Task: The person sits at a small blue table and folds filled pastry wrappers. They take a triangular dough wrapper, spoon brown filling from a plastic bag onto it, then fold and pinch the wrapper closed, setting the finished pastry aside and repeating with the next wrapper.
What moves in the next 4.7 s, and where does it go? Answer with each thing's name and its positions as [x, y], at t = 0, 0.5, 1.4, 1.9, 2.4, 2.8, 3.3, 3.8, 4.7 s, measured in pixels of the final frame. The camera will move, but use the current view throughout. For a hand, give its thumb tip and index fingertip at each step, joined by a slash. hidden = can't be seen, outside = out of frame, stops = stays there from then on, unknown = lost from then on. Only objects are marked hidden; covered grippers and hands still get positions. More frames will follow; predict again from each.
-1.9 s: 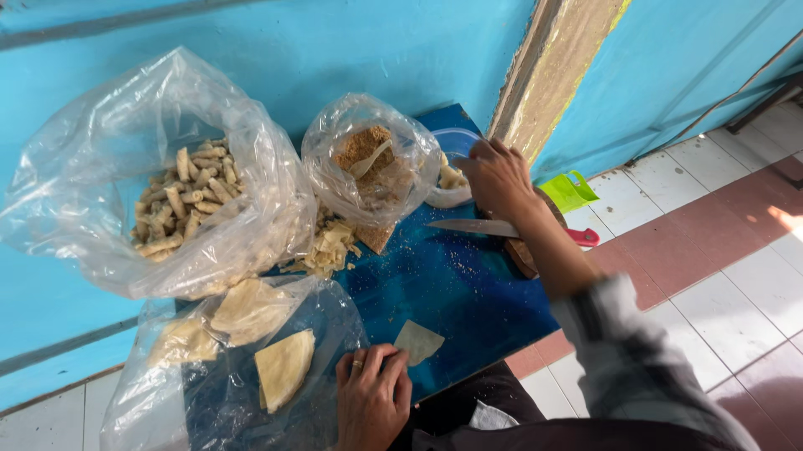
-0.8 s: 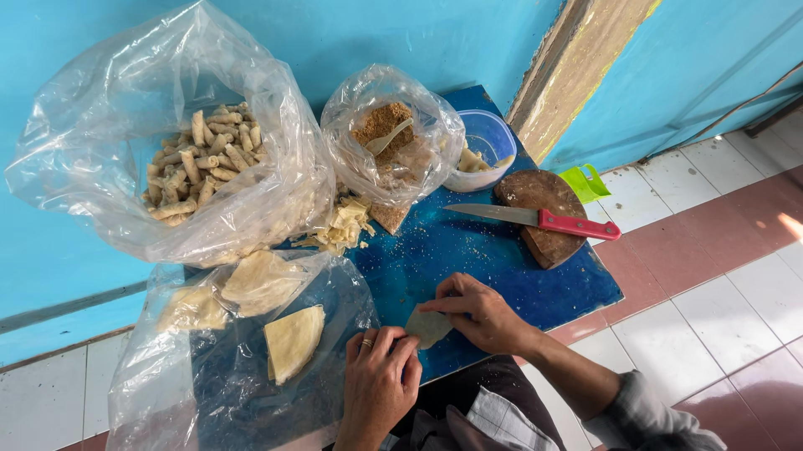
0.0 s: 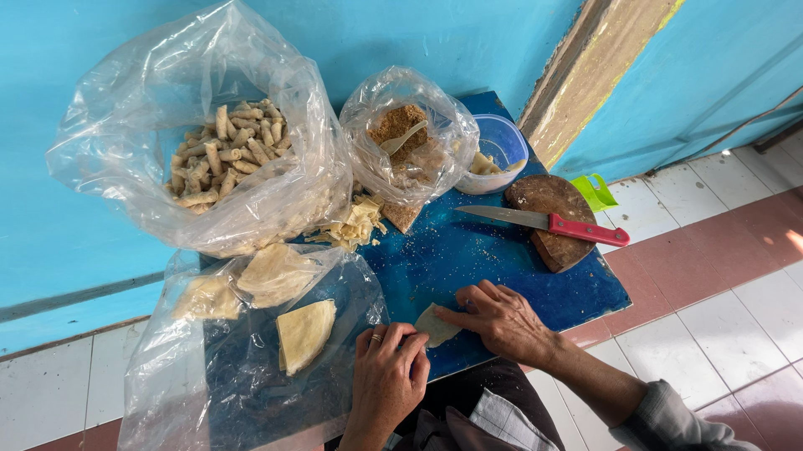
small translucent plastic spoon: [399, 142] [399, 142] [401, 144] [403, 145] [442, 268] [441, 319] [440, 318] [447, 312] [412, 138]
left hand: [420, 349]/[423, 337] [421, 351]/[424, 338] [426, 355]/[430, 344] [425, 352]/[429, 343] [411, 335]/[410, 321] [424, 320]/[406, 287] [417, 332]/[404, 304] [424, 346]/[421, 334] [407, 349]/[400, 334]
right hand: [473, 319]/[436, 307] [491, 284]/[463, 274] [406, 137]/[410, 137] [421, 148]/[418, 153] [468, 270]/[468, 274] [460, 313]/[464, 309] [464, 312]/[464, 305] [472, 306]/[472, 300] [442, 263]/[443, 263]

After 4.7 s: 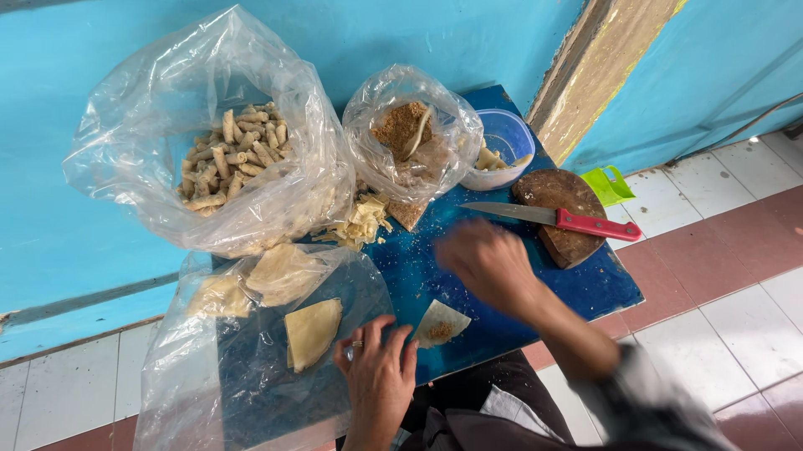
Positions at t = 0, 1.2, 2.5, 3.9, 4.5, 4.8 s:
triangular dough wrapper: [440, 324] [432, 318] [429, 316] [431, 301] hidden hidden
left hand: [416, 346]/[409, 331] [430, 347]/[431, 335] [428, 326]/[423, 319] [429, 308]/[425, 301] [298, 337]/[299, 341] [300, 344]/[294, 334]
right hand: [449, 260]/[450, 260] [442, 352]/[440, 331] [438, 323]/[436, 311] [440, 309]/[436, 295] [267, 118]/[197, 88] [340, 346]/[323, 331]

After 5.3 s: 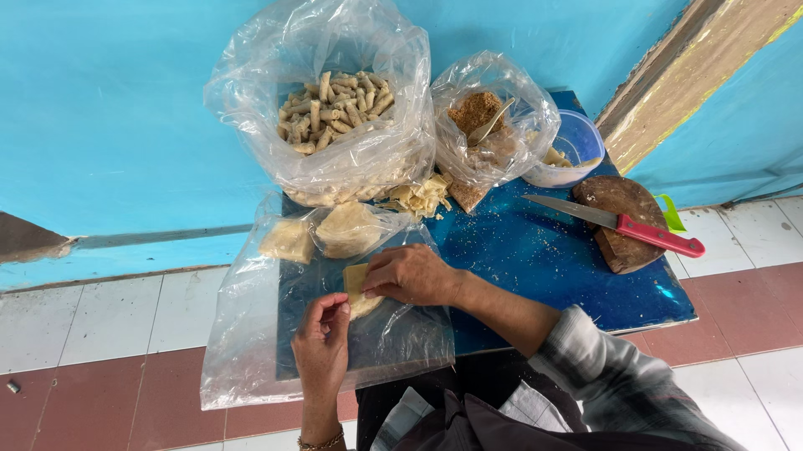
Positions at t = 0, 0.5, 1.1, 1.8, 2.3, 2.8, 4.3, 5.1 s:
triangular dough wrapper: [361, 291] [361, 290] [362, 291] [364, 292] [365, 295] [363, 293] [477, 303] [482, 303]
left hand: [347, 304]/[345, 298] [367, 297]/[346, 289] [359, 302]/[343, 296] [357, 300]/[354, 299] [355, 299]/[351, 298] [362, 298]/[347, 297] [456, 324]/[461, 311] [463, 324]/[467, 309]
right hand: [370, 298]/[365, 289] [366, 293]/[364, 285] [364, 289]/[364, 280] [362, 291]/[359, 282] [368, 289]/[362, 282] [364, 284]/[364, 282] [547, 161]/[536, 150] [498, 297]/[477, 282]

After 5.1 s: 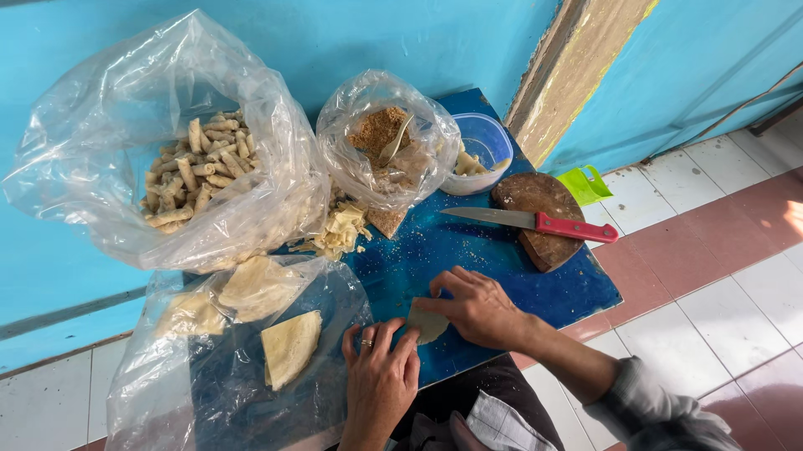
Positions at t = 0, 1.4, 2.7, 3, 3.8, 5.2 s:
small translucent plastic spoon: [393, 145] hidden [393, 156] [423, 249] [429, 323] [370, 155]
left hand: [412, 349]/[414, 332] [415, 340]/[401, 337] [405, 338]/[396, 319] [404, 338]/[394, 319] [420, 335]/[406, 317] [399, 328]/[394, 331]
right hand: [442, 313]/[418, 302] [405, 150]/[407, 143] [419, 158]/[416, 158] [451, 245]/[450, 244] [466, 326]/[450, 305] [442, 318]/[448, 311]

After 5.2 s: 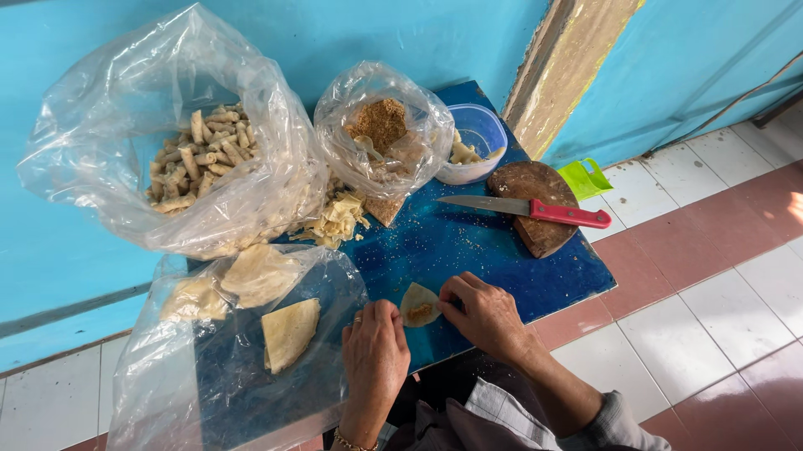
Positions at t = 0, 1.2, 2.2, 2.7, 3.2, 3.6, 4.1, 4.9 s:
triangular dough wrapper: [419, 306] [411, 298] [409, 297] [410, 295] [414, 289] [409, 279] hidden hidden
left hand: [398, 316]/[393, 318] [407, 312]/[405, 308] [407, 301]/[406, 299] [405, 306]/[406, 296] [406, 300]/[409, 286] [401, 291]/[400, 276] [268, 340]/[281, 334] [295, 345]/[289, 343]
right hand: [440, 306]/[446, 299] [419, 312]/[421, 303] [419, 305]/[420, 299] [419, 303]/[419, 293] [431, 294]/[420, 282] [419, 294]/[410, 269] [302, 146]/[247, 113] [313, 328]/[309, 323]

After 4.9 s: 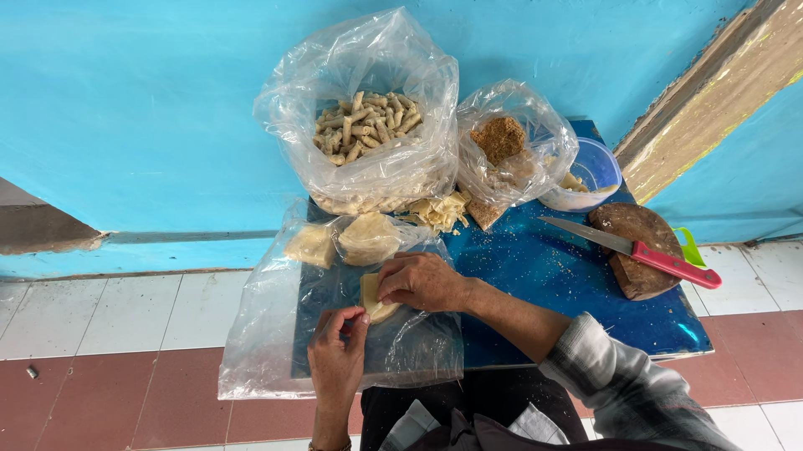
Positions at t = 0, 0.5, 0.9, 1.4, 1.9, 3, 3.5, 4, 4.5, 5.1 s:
triangular dough wrapper: [376, 298] [375, 296] [376, 298] [375, 296] [379, 299] [492, 320] [488, 331] stops
left hand: [367, 314]/[362, 312] [379, 312]/[365, 317] [371, 313]/[366, 316] [377, 313]/[368, 319] [370, 320]/[366, 319] [467, 343]/[471, 324] [453, 351]/[465, 330] [460, 348]/[468, 331] stops
right hand: [386, 305]/[384, 299] [381, 303]/[381, 295] [381, 306]/[380, 299] [380, 308]/[380, 302] [381, 287]/[389, 275] [495, 349]/[496, 324] [557, 181]/[558, 171] [575, 163]/[566, 154] [516, 327]/[488, 307] [526, 329]/[494, 307]

